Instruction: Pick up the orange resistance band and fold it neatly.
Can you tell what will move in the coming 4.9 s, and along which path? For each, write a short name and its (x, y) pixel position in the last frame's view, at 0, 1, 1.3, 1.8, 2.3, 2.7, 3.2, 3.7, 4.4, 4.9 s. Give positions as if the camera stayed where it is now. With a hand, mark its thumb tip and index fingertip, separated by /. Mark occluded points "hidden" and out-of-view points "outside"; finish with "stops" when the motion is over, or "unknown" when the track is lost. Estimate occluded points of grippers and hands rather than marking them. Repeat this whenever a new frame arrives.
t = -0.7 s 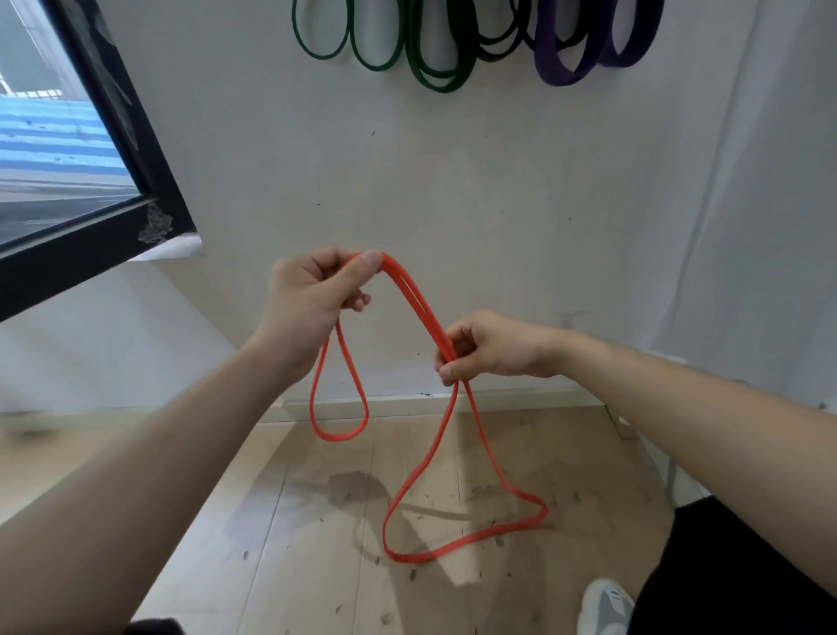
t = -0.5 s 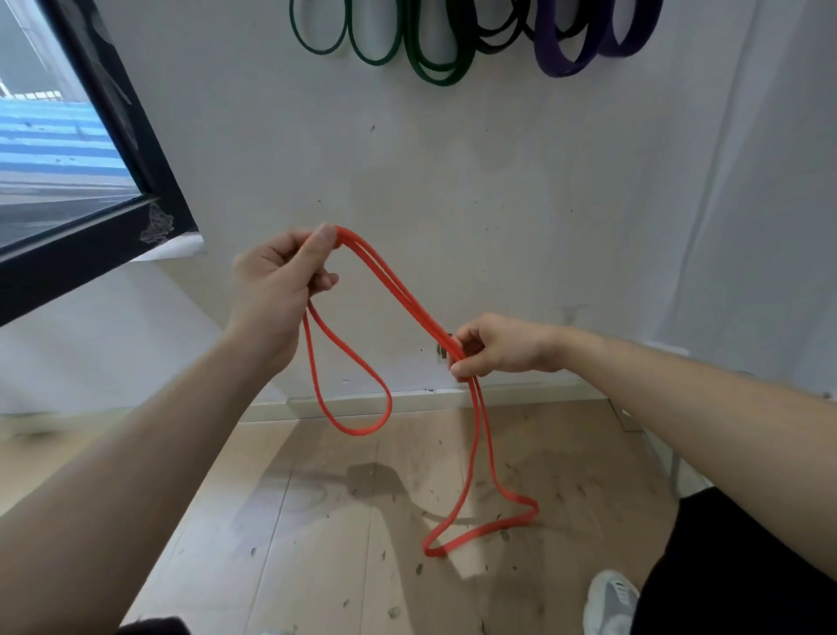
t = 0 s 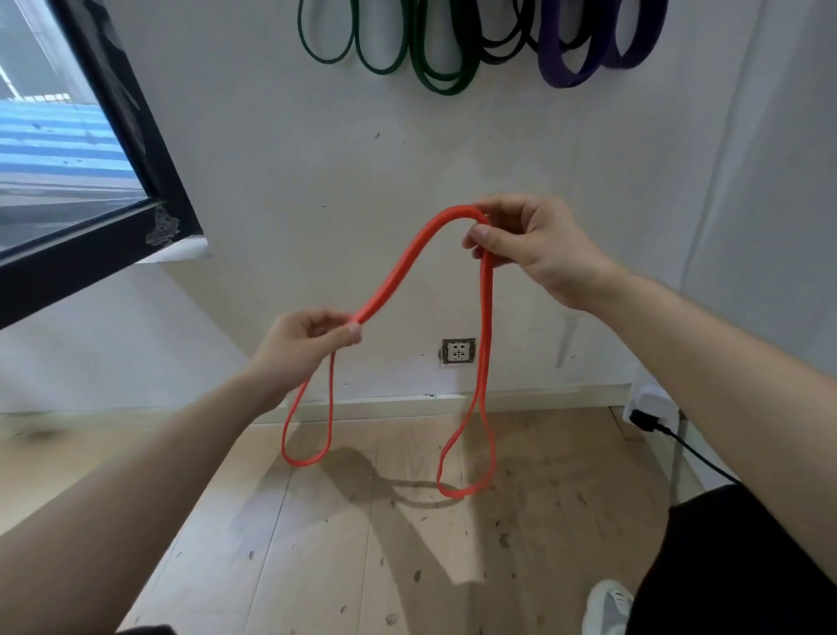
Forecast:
orange resistance band: (429, 232) (429, 289) (420, 278) (416, 319) (450, 340) (470, 357) (437, 330) (438, 327) (452, 248) (421, 172)
left hand: (358, 330)/(358, 326) (419, 300)/(421, 292) (407, 294)/(410, 291) (459, 359)/(445, 319) (485, 369)/(481, 363) (475, 395)/(478, 387) (441, 353)/(446, 336) (441, 349)/(447, 321) (413, 318)/(416, 308) (368, 225)/(382, 232)
right hand: (472, 233)/(464, 221) (443, 316)/(429, 296) (445, 310)/(441, 289) (433, 269)/(410, 259) (485, 226)/(467, 210) (537, 216)/(527, 203) (574, 309)/(568, 297) (438, 355)/(437, 340) (519, 259)/(516, 253) (484, 226)/(470, 222)

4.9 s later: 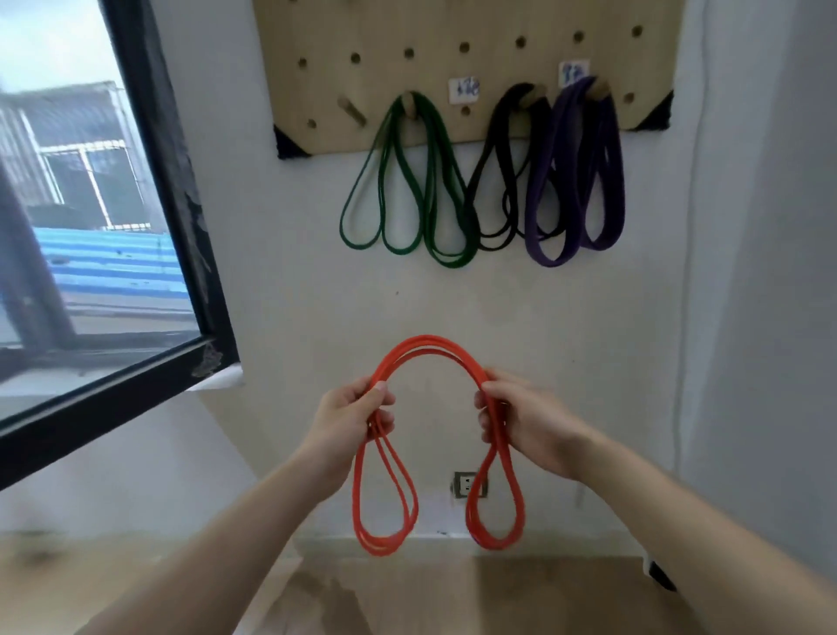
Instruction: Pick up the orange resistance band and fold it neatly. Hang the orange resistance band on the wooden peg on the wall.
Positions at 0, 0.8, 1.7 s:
orange resistance band: (428, 344) (318, 39) (367, 118)
left hand: (381, 385)/(393, 392) (298, 102)/(297, 78) (342, 246)/(350, 244)
right hand: (481, 389)/(468, 388) (355, 105)/(353, 59) (443, 259)/(442, 256)

